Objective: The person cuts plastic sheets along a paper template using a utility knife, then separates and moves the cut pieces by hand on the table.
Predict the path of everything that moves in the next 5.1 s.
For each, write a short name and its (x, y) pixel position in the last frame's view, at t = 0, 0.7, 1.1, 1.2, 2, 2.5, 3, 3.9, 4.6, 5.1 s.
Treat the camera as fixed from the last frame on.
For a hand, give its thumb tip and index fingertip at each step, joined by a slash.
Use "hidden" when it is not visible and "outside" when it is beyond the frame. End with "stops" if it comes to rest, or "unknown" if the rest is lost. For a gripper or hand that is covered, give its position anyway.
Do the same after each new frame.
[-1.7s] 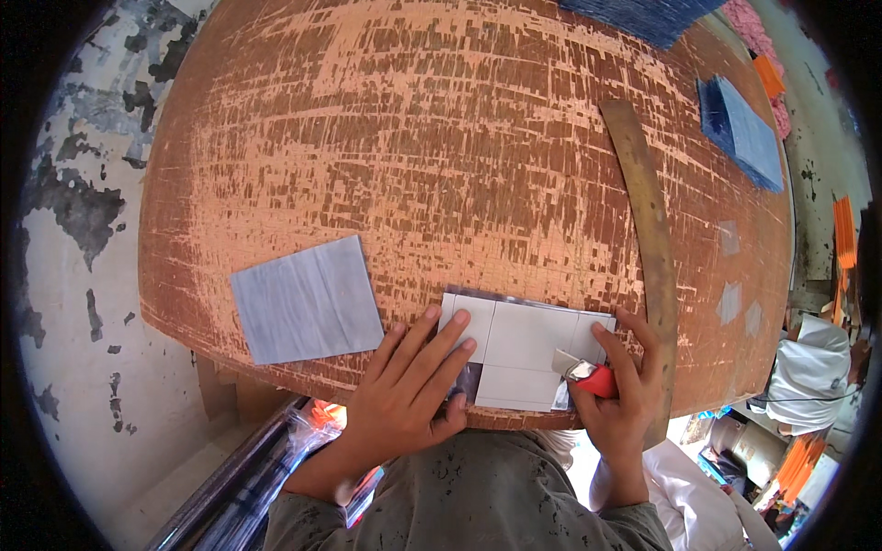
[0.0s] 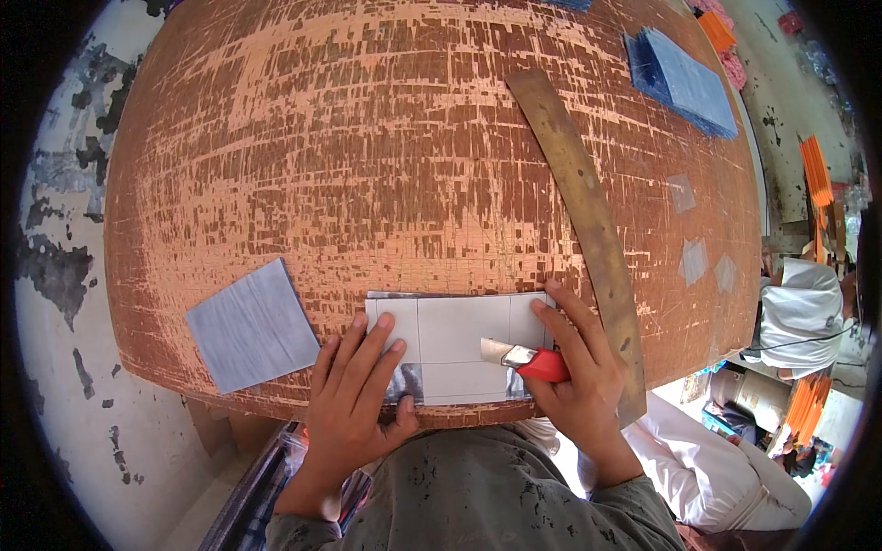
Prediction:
red utility knife: (532, 361) (532, 356) (539, 355) (540, 355) (535, 336) (560, 339) (584, 355) (566, 351) (568, 351) (585, 348)
white T-shaped paper template: (462, 344) (462, 343) (467, 340) (469, 339) (466, 335) (479, 330) stops
left hand: (397, 396)/(394, 345) (402, 395)/(396, 342) (408, 396)/(403, 342) (409, 396)/(404, 343) (444, 377)/(445, 326) (441, 373)/(495, 338) (430, 376)/(520, 331) (434, 372)/(522, 329) stops
right hand: (522, 363)/(536, 304) (528, 362)/(535, 301) (536, 358)/(539, 301) (535, 356)/(541, 299) (520, 344)/(537, 290) (534, 345)/(558, 298) (584, 383)/(587, 346) (582, 361)/(575, 337) (594, 363)/(583, 341) (606, 359)/(599, 338)

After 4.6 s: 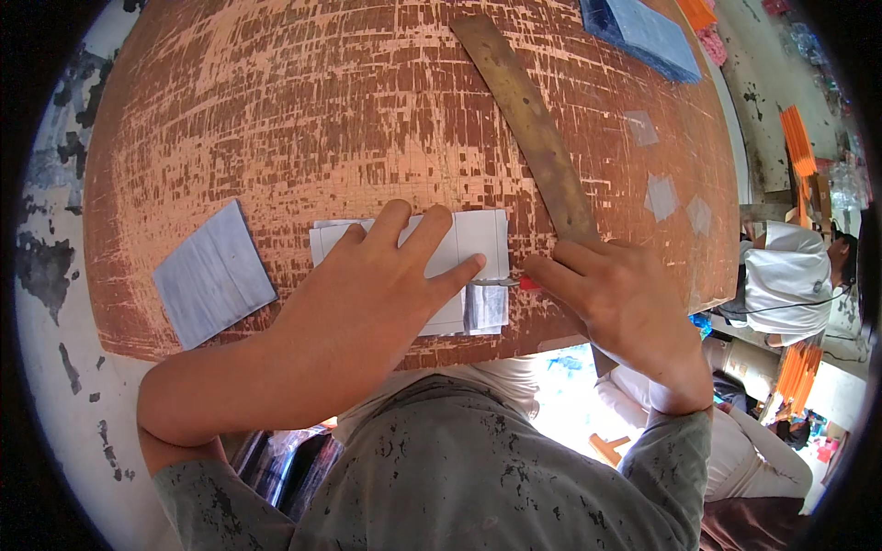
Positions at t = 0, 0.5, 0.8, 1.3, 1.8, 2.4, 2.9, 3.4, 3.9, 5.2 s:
red utility knife: (529, 285) (548, 282) (557, 280) (562, 282) (588, 318) (481, 348) (478, 347) (472, 347) (471, 364) (464, 388)
left hand: (382, 305)/(470, 261) (383, 303)/(470, 263) (381, 307)/(472, 264) (384, 308)/(472, 263) (383, 311)/(474, 259) (385, 301)/(472, 261) (387, 303)/(471, 264) (391, 302)/(471, 260) (397, 302)/(471, 258) (406, 310)/(439, 261)
right hand: (559, 298)/(544, 272) (572, 293)/(562, 270) (575, 294)/(565, 265) (579, 294)/(570, 268) (574, 334)/(582, 319) (468, 363)/(492, 363) (468, 364)/(487, 361) (460, 368)/(482, 364) (460, 383)/(481, 382) (465, 395)/(446, 313)

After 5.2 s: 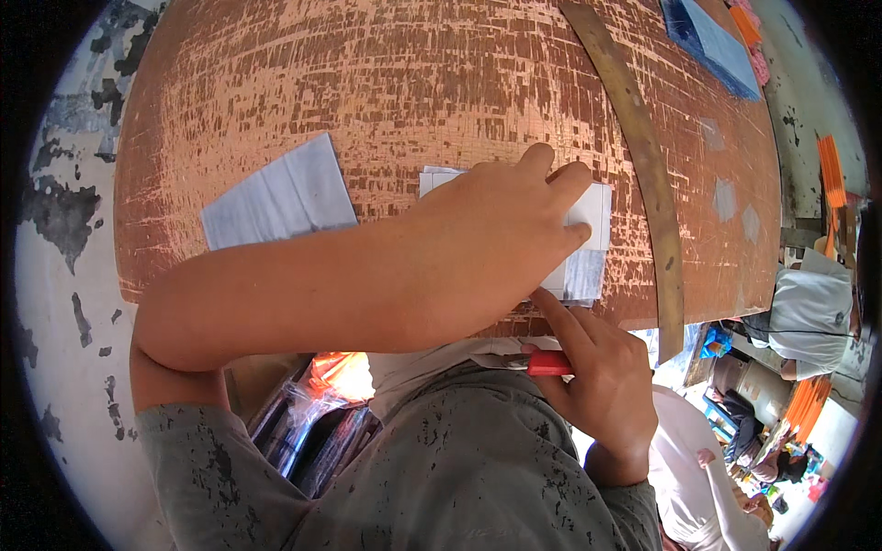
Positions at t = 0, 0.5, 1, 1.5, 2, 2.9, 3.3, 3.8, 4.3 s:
red utility knife: (543, 362) (535, 370) (491, 352) (480, 356) (485, 353) (482, 377) (482, 381) (557, 362) (557, 348)
left hand: (503, 274)/(541, 228) (461, 273)/(502, 227) (458, 268)/(499, 227) (464, 267)/(507, 227) (472, 267)/(514, 229) (461, 264)/(504, 228) (460, 260)/(502, 225) (453, 256)/(498, 221) (439, 250)/(484, 217)
right hand: (538, 370)/(537, 283) (529, 376)/(531, 295) (485, 373)/(475, 362) (464, 357)/(464, 358) (467, 356)/(467, 356) (464, 387)/(465, 393) (465, 397)/(463, 402) (539, 378)/(538, 319) (540, 353)/(539, 272)

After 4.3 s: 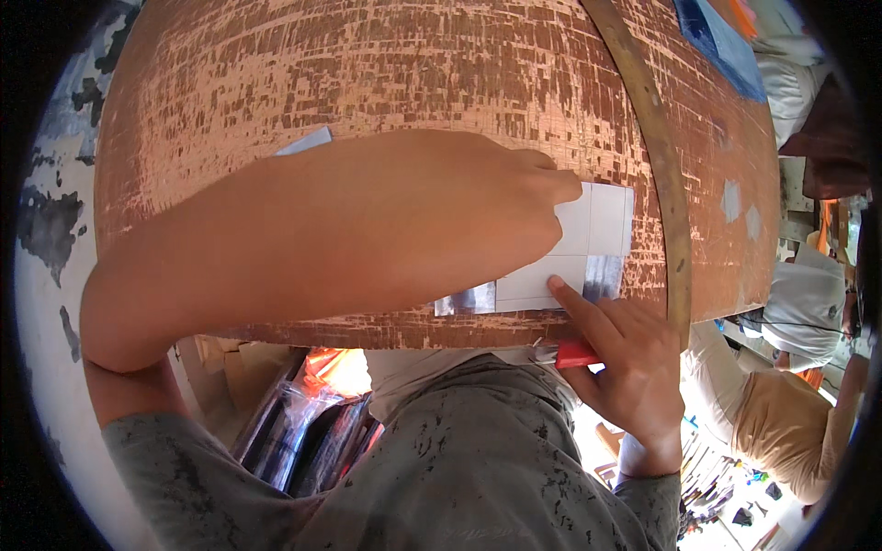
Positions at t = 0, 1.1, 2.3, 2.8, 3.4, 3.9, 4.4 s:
red utility knife: (573, 354) (537, 283) (566, 270) (557, 263) (558, 323) (718, 387) (564, 355)
white T-shaped paper template: (554, 262) (554, 262) (554, 262) (554, 262) (554, 262) (693, 313) (560, 209)
left hand: (454, 256)/(501, 219) (456, 257)/(505, 225) (475, 247)/(525, 219) (479, 233)/(525, 205) (392, 310)/(412, 271) (458, 310)/(463, 249) (445, 170)/(444, 152)
right hand: (555, 358)/(557, 277) (558, 298)/(554, 266) (605, 295)/(611, 273) (602, 286)/(610, 276) (558, 326)/(561, 273) (696, 348)/(708, 326) (578, 311)/(566, 294)

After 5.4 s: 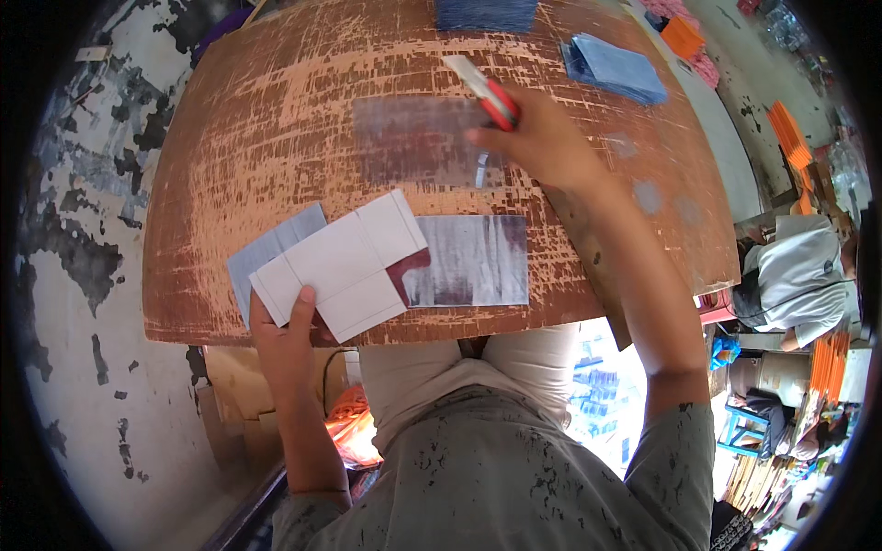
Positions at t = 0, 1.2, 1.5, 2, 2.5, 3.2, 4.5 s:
red utility knife: (493, 99) (529, 287) (522, 285) (541, 286) (534, 288) (545, 284) (525, 270)
white T-shaped paper template: (340, 264) (463, 262) (456, 263) (461, 268) (459, 269) (466, 272) (460, 268)
translucent rectangular plastic sheet: (425, 141) (399, 149) stops
left hand: (302, 283)/(285, 264) (404, 315)/(390, 268) (392, 315)/(383, 271) (401, 317)/(393, 275) (393, 319)/(385, 279) (405, 317)/(396, 273) (405, 294)/(405, 259)
right hand: (470, 141)/(488, 123) (524, 301)/(526, 252) (521, 301)/(522, 254) (533, 297)/(533, 255) (530, 300)/(527, 257) (534, 298)/(536, 258) (518, 286)/(525, 252)

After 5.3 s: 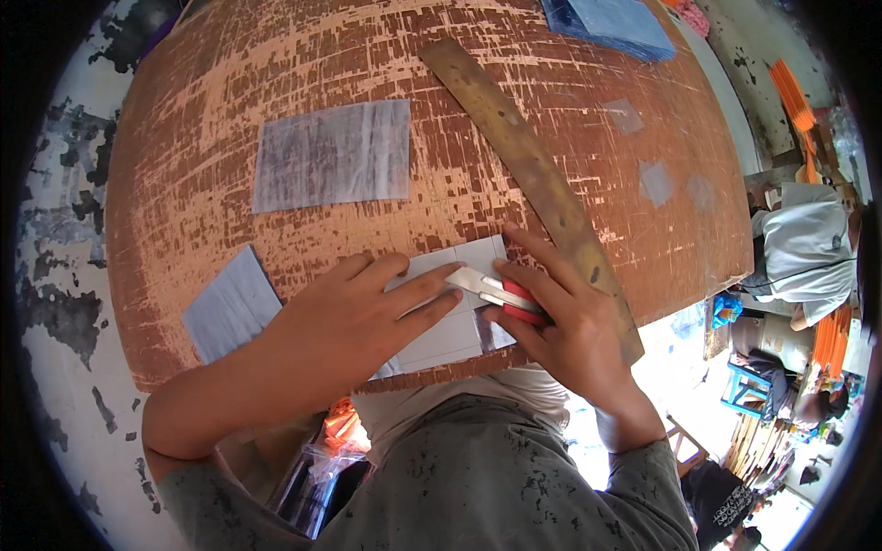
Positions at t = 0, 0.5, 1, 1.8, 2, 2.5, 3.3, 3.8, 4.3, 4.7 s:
red utility knife: (504, 295) (550, 312) (523, 283) (547, 312) (535, 314) (530, 309) (536, 304) (556, 297) (569, 290) (575, 291)
left hand: (384, 335)/(454, 295) (393, 335)/(453, 295) (405, 344)/(449, 303) (405, 345)/(450, 304) (403, 340)/(453, 300) (402, 339)/(458, 302) (402, 336)/(455, 303) (400, 335)/(453, 303) (398, 334)/(456, 300) (390, 332)/(458, 295)
right hand: (499, 315)/(507, 270) (556, 324)/(559, 294) (533, 297)/(498, 235) (555, 321)/(546, 286) (560, 323)/(543, 293) (556, 316)/(539, 289) (566, 313)/(556, 293) (580, 303)/(568, 285) (593, 294)/(585, 283) (590, 300)/(586, 280)

